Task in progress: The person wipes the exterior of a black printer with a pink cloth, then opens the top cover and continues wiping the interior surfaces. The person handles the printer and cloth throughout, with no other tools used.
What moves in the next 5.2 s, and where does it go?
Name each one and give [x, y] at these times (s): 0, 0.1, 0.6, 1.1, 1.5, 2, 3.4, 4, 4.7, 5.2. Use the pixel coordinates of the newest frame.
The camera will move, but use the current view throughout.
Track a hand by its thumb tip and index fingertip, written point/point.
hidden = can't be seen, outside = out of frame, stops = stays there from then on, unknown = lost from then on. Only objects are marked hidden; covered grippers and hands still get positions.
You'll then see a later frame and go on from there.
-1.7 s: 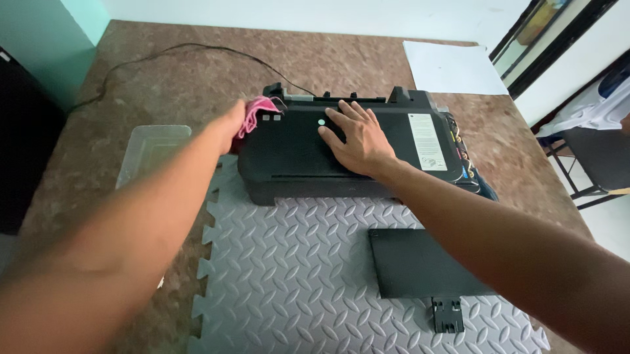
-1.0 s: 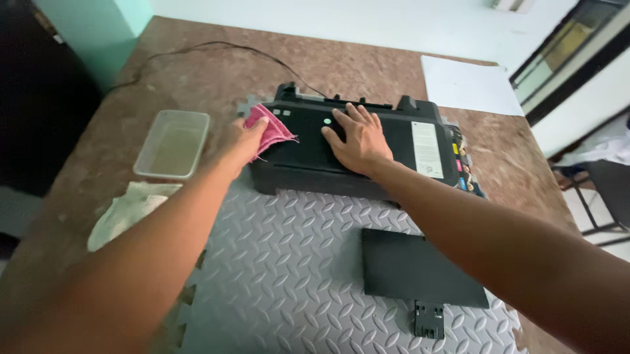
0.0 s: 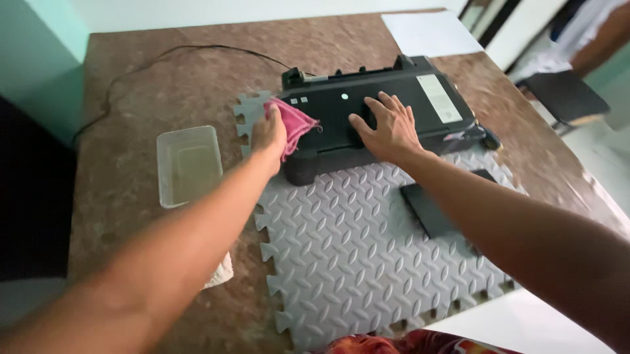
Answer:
pink cloth: [292, 124] [295, 116] [296, 106] [308, 166] [295, 181] [277, 123] [306, 85] [313, 90] [337, 125] [407, 104]
left hand: [273, 105]/[279, 121] [276, 93]/[278, 107] [280, 86]/[286, 95] [300, 162]/[278, 149] [304, 187]/[278, 151] [277, 105]/[289, 119] [303, 92]/[296, 86] [310, 94]/[304, 85] [322, 115]/[322, 92] [307, 129]/[282, 106]
right hand: [353, 119]/[369, 98] [348, 126]/[371, 100] [346, 138]/[371, 109] [349, 136]/[375, 108] [349, 137]/[374, 108] [348, 132]/[374, 104] [346, 133]/[372, 103] [345, 134]/[371, 104] [337, 137]/[337, 111] [414, 112]/[409, 99]

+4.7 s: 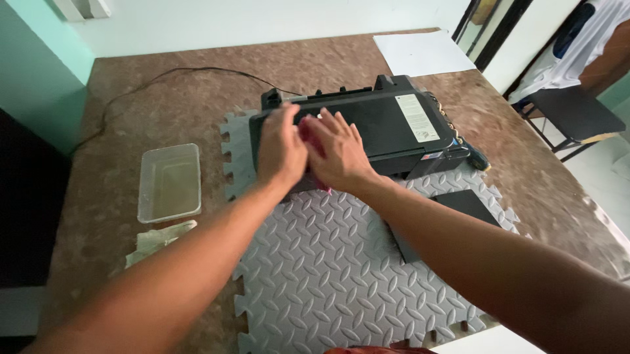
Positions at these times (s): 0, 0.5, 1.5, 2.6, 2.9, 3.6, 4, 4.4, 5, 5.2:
pink cloth: [310, 138] [381, 113] [407, 110] [440, 121] [462, 129] [435, 105] [421, 132] [410, 144] [425, 136] [433, 137]
left hand: [294, 129]/[294, 107] [283, 143]/[260, 122] [282, 144]/[260, 123] [281, 144]/[258, 123] [267, 138]/[237, 138] [264, 138]/[257, 151] [270, 133]/[257, 150] [272, 132]/[255, 147] [271, 161]/[240, 195] [305, 174]/[302, 193]
right hand: [310, 149]/[310, 124] [388, 122]/[384, 109] [409, 116]/[412, 107] [445, 119]/[440, 123] [467, 131]/[465, 128] [440, 105]/[444, 103] [419, 141]/[435, 124] [411, 154]/[409, 133] [443, 132]/[434, 128] [448, 130]/[446, 124]

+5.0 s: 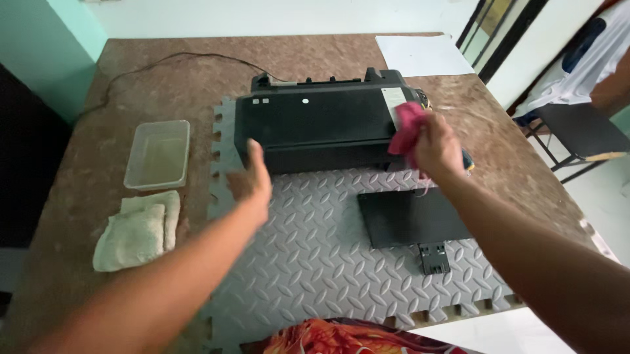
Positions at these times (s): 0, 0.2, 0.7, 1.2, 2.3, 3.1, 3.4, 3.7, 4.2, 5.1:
pink cloth: [408, 130] [417, 132] [401, 133] [400, 132] [338, 166] [316, 169] [360, 152] [424, 126] [415, 127] [302, 137]
black hinged printer cover flap: [328, 157] [328, 157] [333, 156] [333, 158] [338, 162] [345, 161] [340, 156] [337, 149] [339, 133] [344, 128]
left hand: [254, 140]/[227, 172] [285, 155]/[286, 176] [293, 144]/[296, 165] [292, 155]/[296, 174] [261, 164]/[297, 178] [265, 163]/[294, 175] [265, 154]/[298, 167] [261, 141]/[295, 157] [270, 124]/[262, 143] [273, 125]/[269, 131]
right hand: [424, 126]/[417, 122] [431, 126]/[431, 121] [407, 129]/[406, 117] [413, 124]/[409, 111] [334, 177]/[323, 156] [313, 174]/[305, 154] [370, 149]/[365, 141] [442, 116]/[434, 122] [437, 109]/[425, 108] [319, 157]/[314, 135]

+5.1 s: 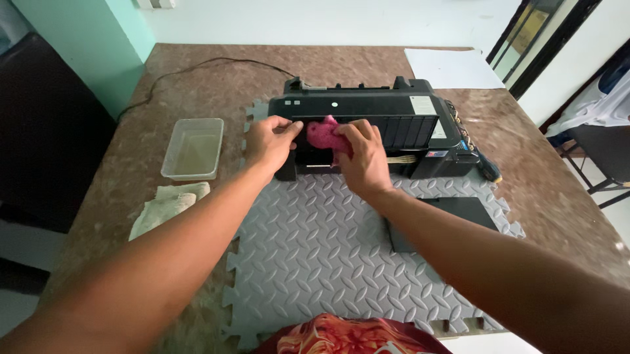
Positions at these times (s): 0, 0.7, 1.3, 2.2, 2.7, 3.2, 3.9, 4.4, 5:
pink cloth: [327, 136] [338, 144] [422, 121] [415, 151] [435, 117] [381, 124] [324, 96] [381, 88] [304, 90]
black hinged printer cover flap: [366, 131] [366, 131] [358, 148] [353, 166] stops
left hand: [300, 123]/[295, 129] [301, 123]/[296, 130] [297, 148]/[293, 144] [293, 186]/[297, 150] [295, 137]/[289, 118] [303, 124]/[287, 106] stops
right hand: [342, 155]/[338, 134] [356, 151]/[349, 134] [439, 115]/[436, 116] [426, 140]/[431, 138] [446, 111]/[445, 111] [399, 140]/[400, 127] [333, 101]/[330, 102] [388, 89]/[389, 92] [307, 94]/[309, 86]

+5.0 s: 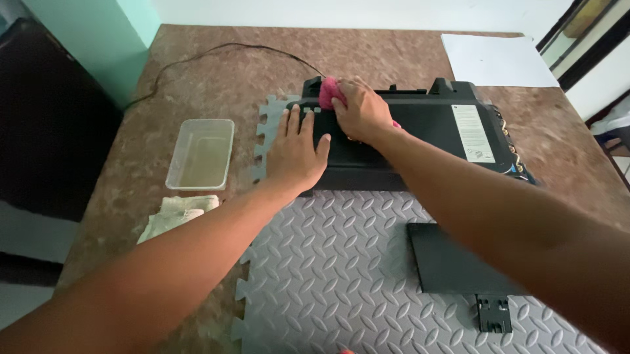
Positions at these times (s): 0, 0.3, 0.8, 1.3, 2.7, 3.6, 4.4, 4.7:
pink cloth: [332, 94] [370, 94] [460, 74] [400, 84] [484, 129] [509, 116] [506, 146] [503, 152]
black printer: [399, 138] [399, 138] [399, 138] [399, 138] [399, 138] [399, 138] [385, 137] [385, 138]
left hand: [326, 137]/[307, 111] [324, 130]/[306, 115] [325, 91]/[296, 82] [323, 93]/[299, 75] [327, 91]/[302, 90] [303, 92]/[307, 117] [296, 108]/[311, 130] [295, 112]/[311, 131]
right hand: [336, 100]/[337, 89] [384, 96]/[383, 99] [467, 77]/[472, 77] [413, 82]/[413, 84] [492, 126]/[492, 137] [522, 99]/[516, 109] [517, 122]/[509, 138] [506, 132]/[500, 145]

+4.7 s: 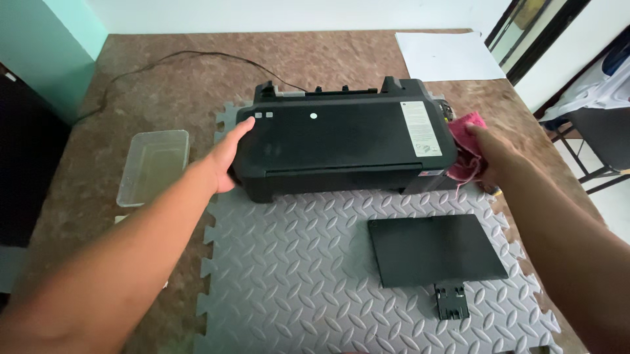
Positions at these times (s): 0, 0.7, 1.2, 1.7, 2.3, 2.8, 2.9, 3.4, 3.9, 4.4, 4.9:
pink cloth: [466, 145] [465, 149] [470, 149] [481, 146] [467, 125] [357, 150] [350, 162] [289, 226] [277, 247] [288, 234] [303, 222]
black printer: [348, 139] [343, 145] [346, 151] [353, 164] stops
left hand: [252, 117]/[273, 135] [248, 122]/[267, 139] [246, 131]/[266, 150] [251, 132]/[270, 150] [293, 96]/[281, 93] [339, 123]/[336, 130] [334, 125]/[334, 131] [276, 174]/[280, 170] [246, 193]/[252, 192] [243, 169]/[247, 160] [267, 175]/[284, 207]
right hand: [467, 125]/[463, 138] [455, 132]/[461, 145] [459, 137]/[470, 147] [487, 126]/[492, 142] [471, 89]/[461, 96] [383, 121]/[363, 128] [366, 134]/[353, 135] [300, 211]/[297, 200] [289, 239]/[287, 218] [296, 207]/[283, 195] [309, 180]/[296, 171]

